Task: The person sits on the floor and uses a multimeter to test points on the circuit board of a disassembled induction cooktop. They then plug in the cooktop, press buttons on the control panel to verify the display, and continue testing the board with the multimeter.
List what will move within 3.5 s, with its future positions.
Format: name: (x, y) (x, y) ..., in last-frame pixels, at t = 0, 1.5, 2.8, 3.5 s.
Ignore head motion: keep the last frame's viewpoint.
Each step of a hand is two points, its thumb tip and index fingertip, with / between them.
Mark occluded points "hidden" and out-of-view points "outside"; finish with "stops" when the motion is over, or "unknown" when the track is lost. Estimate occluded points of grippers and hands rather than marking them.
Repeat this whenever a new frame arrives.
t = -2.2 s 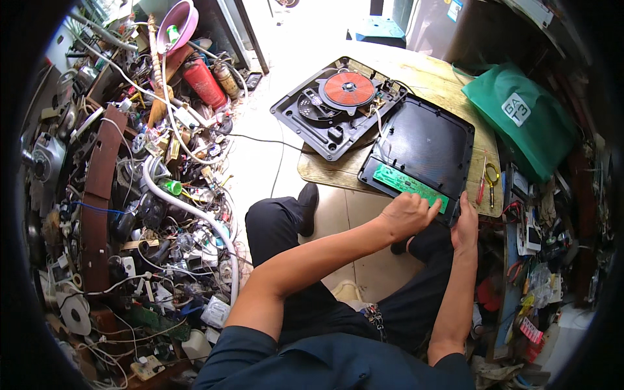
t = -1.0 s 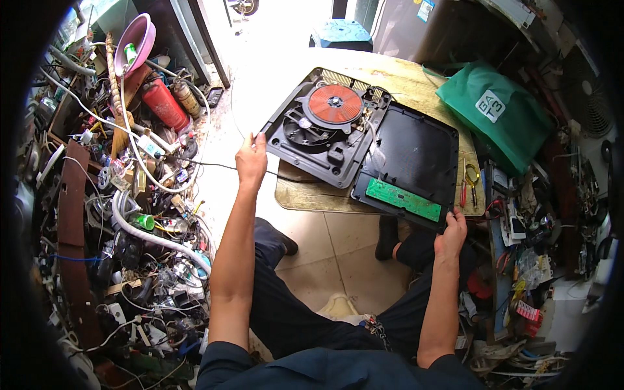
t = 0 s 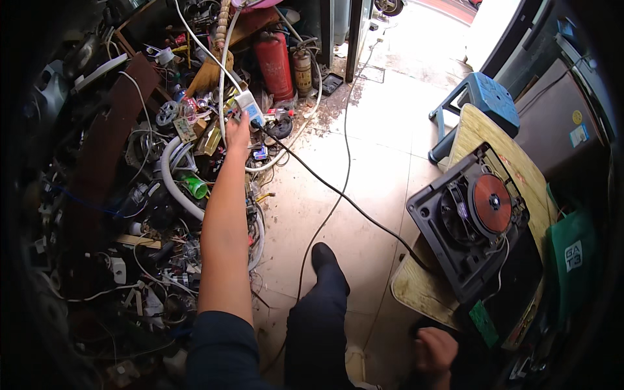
white power strip: (249, 107) (150, 155) (161, 150) (161, 150)
black power cord with plug: (341, 195) (306, 239) (421, 304) (351, 280)
left hand: (249, 111)/(241, 114) (178, 181)/(165, 174) (420, 373)/(416, 366) (447, 308)/(446, 301)
right hand: (421, 340)/(424, 334) (305, 265)/(310, 244) (495, 354)/(492, 347) (498, 341)/(497, 334)

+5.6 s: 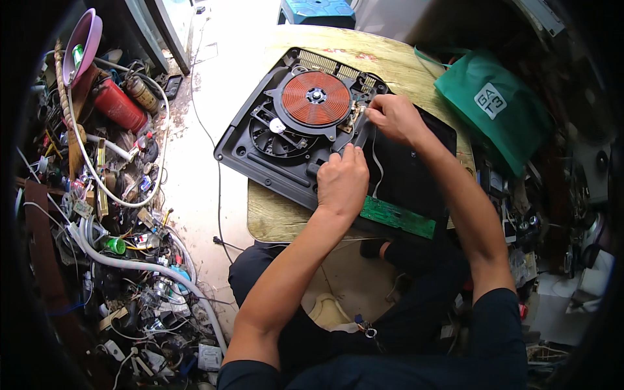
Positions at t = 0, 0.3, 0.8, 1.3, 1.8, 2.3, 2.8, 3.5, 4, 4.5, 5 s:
black cooktop base with copper coil: (300, 122) (304, 122) (311, 123) (311, 115) (312, 82) stops
black cooktop cover with green circuit board: (409, 175) (409, 175) (405, 170) (420, 184) (419, 210) (404, 201) (406, 198) (398, 268) (386, 248) (401, 206) (405, 207)
white ribbon cable: (374, 154) (372, 210) stops
left hand: (355, 163)/(355, 150) (357, 176)/(349, 167) (331, 221)/(334, 197) (322, 199)/(327, 188) (321, 150)/(326, 138) (346, 205)/(343, 197) (340, 246)/(345, 248) (314, 325)/(322, 328) (318, 311)/(325, 313) (324, 247)/(329, 249) (315, 239)/(319, 238)
right hand: (370, 111)/(375, 114) (435, 188)/(440, 182) (444, 217)/(434, 215) (461, 223)/(447, 215) (454, 261)/(442, 251) (448, 236)/(435, 232) (453, 228)/(437, 224) (438, 302)/(428, 290) (428, 265)/(415, 258) (440, 235)/(424, 227) (474, 251)/(469, 248)

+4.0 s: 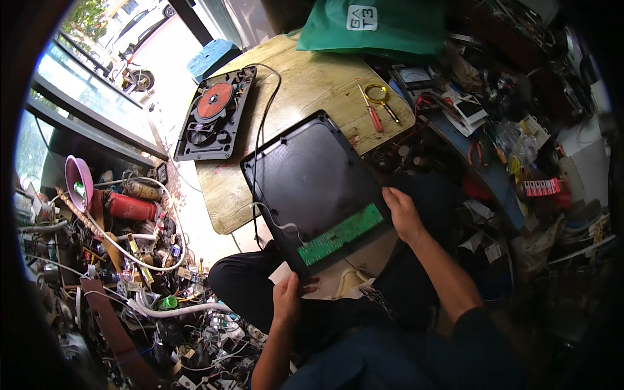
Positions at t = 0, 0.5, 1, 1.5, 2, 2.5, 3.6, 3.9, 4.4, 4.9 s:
black cooktop cover with green circuit board: (314, 192) (318, 153) (315, 151) (314, 152) (315, 152) (315, 152) (311, 157) stops
red and black multimeter probes: (445, 103) (445, 103) (445, 103) (448, 104) (446, 119) (397, 184) (335, 182) (332, 188) (314, 206) (308, 207)
left hand: (294, 272)/(309, 274) (275, 217)/(287, 219) (264, 214)/(274, 213) (258, 222)/(270, 220) (297, 251)/(296, 240) (307, 244)/(312, 248) (272, 210)/(292, 202) stops
right hand: (385, 189)/(378, 190) (385, 155)/(370, 159) (428, 148)/(424, 149) (448, 114)/(447, 102) (440, 113)/(446, 114) (405, 173)/(393, 172) (345, 165)/(332, 168) (340, 184)/(333, 173) (315, 202)/(309, 193) (308, 201)/(304, 196)

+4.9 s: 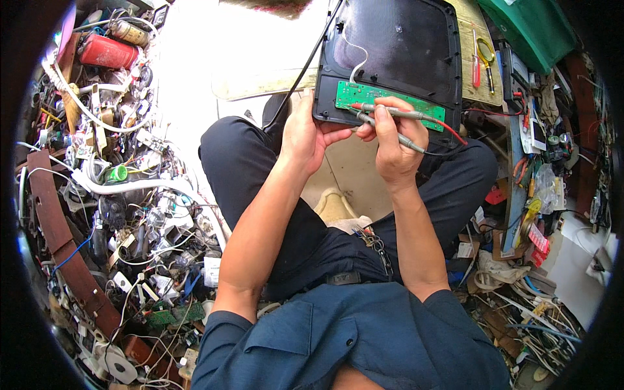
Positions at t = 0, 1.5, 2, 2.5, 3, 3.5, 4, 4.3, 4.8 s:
red and black multimeter probes: (388, 121) (393, 118) (395, 116) (393, 116) (405, 115) stops
left hand: (306, 90)/(336, 93) (310, 91)/(338, 94) (310, 92)/(339, 94) (309, 92)/(335, 94) (300, 91)/(324, 93) (300, 92)/(323, 94) (301, 91)/(323, 93) (302, 91)/(323, 93) (310, 90)/(333, 91)
right hand: (382, 110)/(376, 100) (381, 109)/(374, 100) (381, 107)/(375, 102) (378, 107)/(372, 100) (374, 108)/(371, 107) (371, 107)/(369, 106) (370, 105)/(368, 107) (371, 106)/(371, 108) (376, 106)/(368, 103)

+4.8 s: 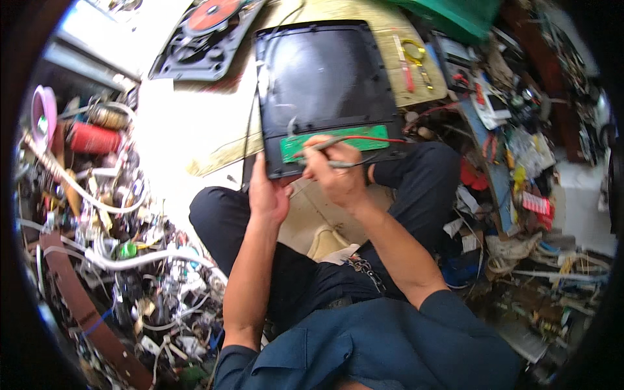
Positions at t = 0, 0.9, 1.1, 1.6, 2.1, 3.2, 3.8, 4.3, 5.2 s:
red and black multimeter probes: (327, 154) (349, 154) (349, 153) (349, 153) (348, 153) (345, 157) (345, 157) (368, 157) (366, 150)
left hand: (261, 153)/(281, 147) (266, 154)/(302, 148) (264, 154)/(301, 148) (264, 154)/(302, 147) (264, 155)/(300, 146) (264, 158)/(293, 147) (265, 156)/(293, 145) (257, 159)/(298, 150) (258, 166)/(317, 142)
right hand: (311, 151)/(304, 150) (339, 146)/(332, 142) (339, 147)/(332, 142) (338, 146)/(332, 142) (337, 145)/(330, 142) (328, 152)/(324, 148) (329, 152)/(325, 152) (357, 150)/(350, 144) (356, 143)/(349, 137)

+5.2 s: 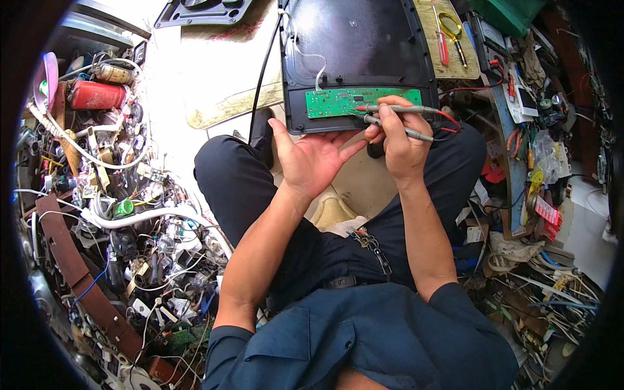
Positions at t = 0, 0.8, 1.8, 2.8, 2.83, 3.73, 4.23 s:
left hand: (271, 119)/(341, 101) (279, 114)/(338, 102) (279, 113)/(329, 102) (281, 113)/(335, 102) (281, 113)/(335, 102) (276, 114)/(327, 103) (276, 113)/(325, 101)
right hand: (386, 108)/(378, 100) (385, 107)/(375, 104) (374, 112)/(367, 112) (378, 112)/(374, 109) (378, 112)/(374, 109) (376, 110)/(369, 110) (374, 111)/(368, 111)

